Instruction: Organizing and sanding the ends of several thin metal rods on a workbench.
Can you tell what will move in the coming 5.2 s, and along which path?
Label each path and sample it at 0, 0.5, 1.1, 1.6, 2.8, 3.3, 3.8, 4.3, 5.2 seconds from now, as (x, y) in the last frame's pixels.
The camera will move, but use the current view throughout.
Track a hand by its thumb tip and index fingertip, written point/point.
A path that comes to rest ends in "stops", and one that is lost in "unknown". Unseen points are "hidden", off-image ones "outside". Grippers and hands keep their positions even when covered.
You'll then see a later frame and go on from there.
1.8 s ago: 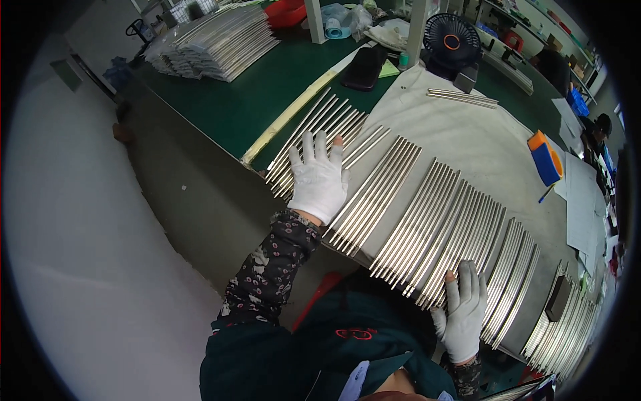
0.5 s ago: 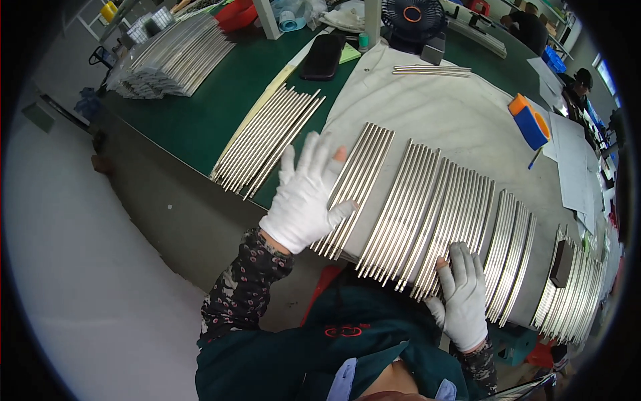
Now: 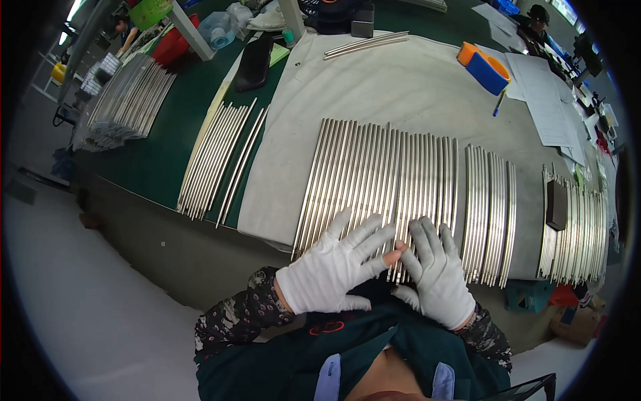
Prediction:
wide row of metal rods: (381, 190) (390, 181) stops
thin metal rod: hidden (327, 190) (325, 193) (304, 183) (230, 176) stops
thin metal rod: hidden hidden hidden hidden hidden hidden (369, 199) (452, 208) (510, 212)
left hand: (366, 308)/(396, 248) (331, 283)/(342, 252) (317, 256)/(322, 253) (273, 246)/(265, 226) (312, 261)/(310, 233) (323, 256)/(335, 240) (334, 270)/(344, 248) (421, 310)/(452, 311) (514, 184)/(510, 186)
right hand: (393, 295)/(399, 242) (392, 292)/(397, 240) (393, 288)/(398, 240) (394, 285)/(400, 237) (389, 293)/(395, 244) (389, 295)/(389, 252) (371, 283)/(363, 251) (442, 258)/(426, 266) unknown

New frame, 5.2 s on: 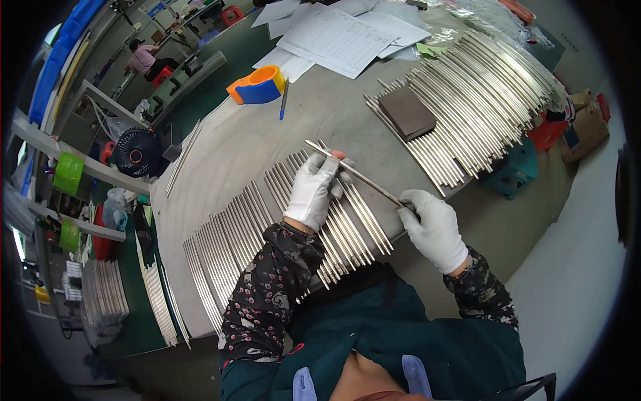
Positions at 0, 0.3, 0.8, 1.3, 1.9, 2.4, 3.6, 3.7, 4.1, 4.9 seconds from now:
dark brown sanding block: (407, 112) (407, 112) (396, 105) (400, 155) (382, 175) (394, 174) (415, 133) (423, 140) stops
wide row of metal rods: (235, 241) (235, 241) (235, 241) (235, 241) (235, 241) (235, 241) (235, 241) (235, 241) (280, 230) (274, 234)
thin metal rod: (359, 175) (361, 181) (370, 187) (369, 186) (361, 179) (372, 186) (372, 186) (374, 184) hidden hidden
left hand: (333, 155)/(340, 156) (333, 160)/(338, 158) (338, 161)/(338, 158) (342, 163)/(341, 159) (345, 161)/(342, 159) (343, 161)/(340, 158) (345, 160)/(342, 156) (348, 156)/(345, 155) (334, 239)/(326, 191) (357, 278)/(350, 225)

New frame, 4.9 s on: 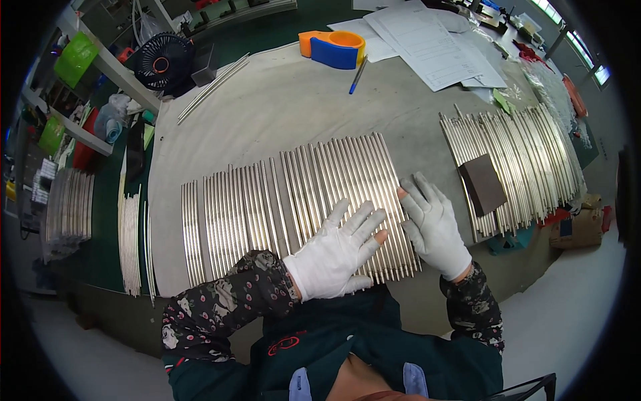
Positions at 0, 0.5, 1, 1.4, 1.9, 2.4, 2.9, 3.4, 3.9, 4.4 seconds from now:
wide row of metal rods: (301, 211) (310, 209) (301, 215) (304, 219) (304, 221) (304, 222) (299, 225) (310, 220) (315, 212) (319, 218)
left hand: (367, 285)/(383, 231) (383, 293)/(400, 247) (324, 314)/(351, 259) (297, 288)/(291, 221) (229, 273)/(206, 218) (298, 296)/(293, 236) (319, 299)/(316, 249) (276, 200)/(271, 157) (278, 183)/(276, 146) (340, 211)/(344, 165)

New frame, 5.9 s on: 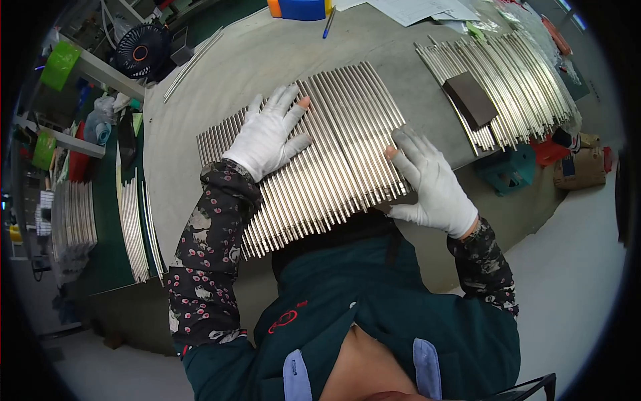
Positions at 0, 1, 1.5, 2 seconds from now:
wide row of metal rods: (306, 160) (326, 151) (330, 147) (332, 146)
thin metal rod: hidden (405, 122) (409, 123) (446, 175)
left hand: (312, 140)/(307, 96) (384, 146)/(388, 106) (393, 140)/(400, 105) (399, 139)/(407, 111)

